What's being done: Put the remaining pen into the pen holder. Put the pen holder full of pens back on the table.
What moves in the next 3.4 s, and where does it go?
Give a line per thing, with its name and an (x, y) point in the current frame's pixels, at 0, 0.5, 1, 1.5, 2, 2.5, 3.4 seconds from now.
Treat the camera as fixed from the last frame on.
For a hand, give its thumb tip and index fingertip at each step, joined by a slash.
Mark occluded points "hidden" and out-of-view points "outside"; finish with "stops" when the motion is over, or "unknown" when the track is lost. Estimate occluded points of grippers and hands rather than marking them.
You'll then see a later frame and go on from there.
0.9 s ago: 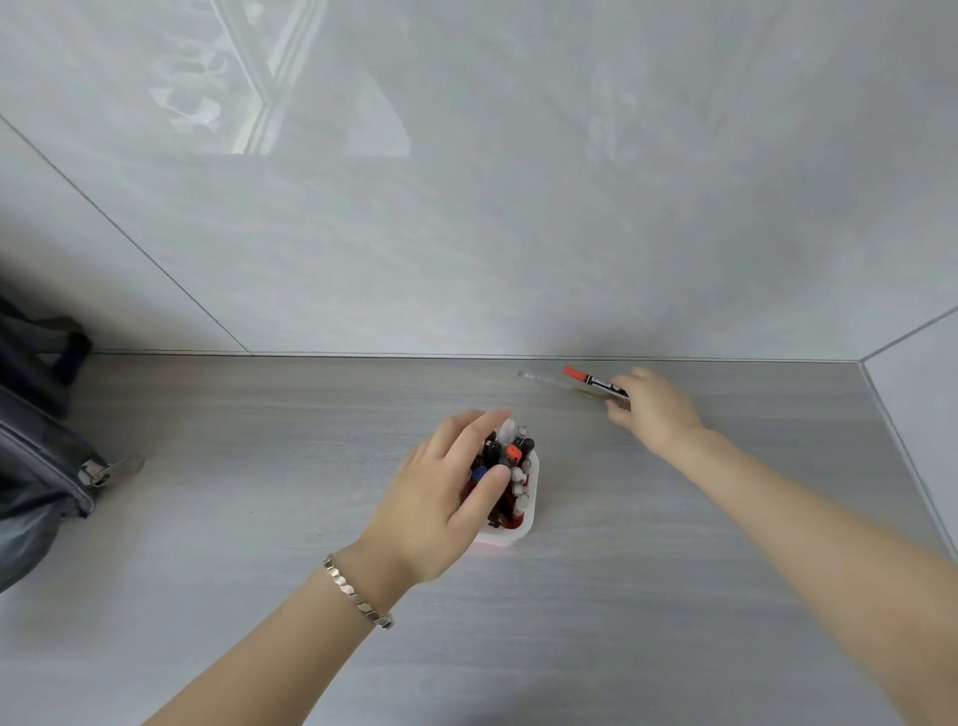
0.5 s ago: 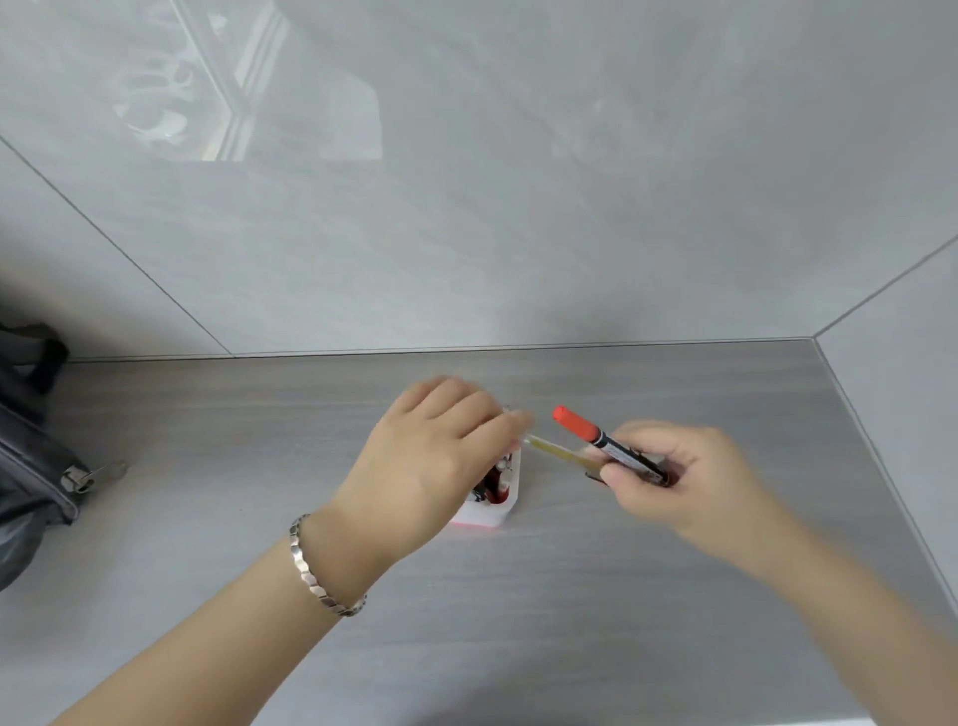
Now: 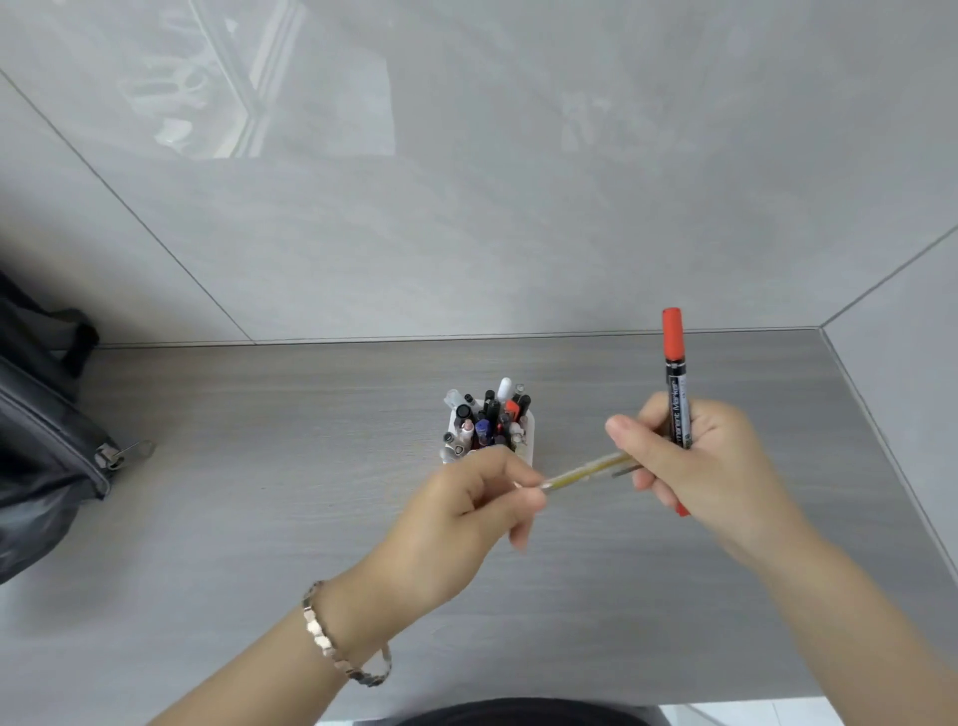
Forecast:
red-capped black marker: (678, 407) (605, 396) (529, 456) (575, 473) (514, 469) (527, 456) (404, 349)
thin clear yellowish pen: (596, 469) (554, 439) hidden hidden hidden hidden hidden
white and pink pen holder full of pens: (489, 439) (489, 439) (486, 454) (490, 455) (488, 452) (493, 447) (385, 360)
left hand: (541, 485)/(545, 499) (502, 453)/(486, 387) (488, 493)/(453, 376) (491, 490)/(469, 379) (519, 496)/(460, 380) (546, 476)/(469, 424) (426, 376)/(350, 335)
right hand: (604, 414)/(636, 451) (555, 406)/(558, 414) (507, 461)/(514, 425) (574, 474)/(564, 481) (511, 466)/(509, 418) (589, 455)/(554, 449) (571, 403)/(550, 402)

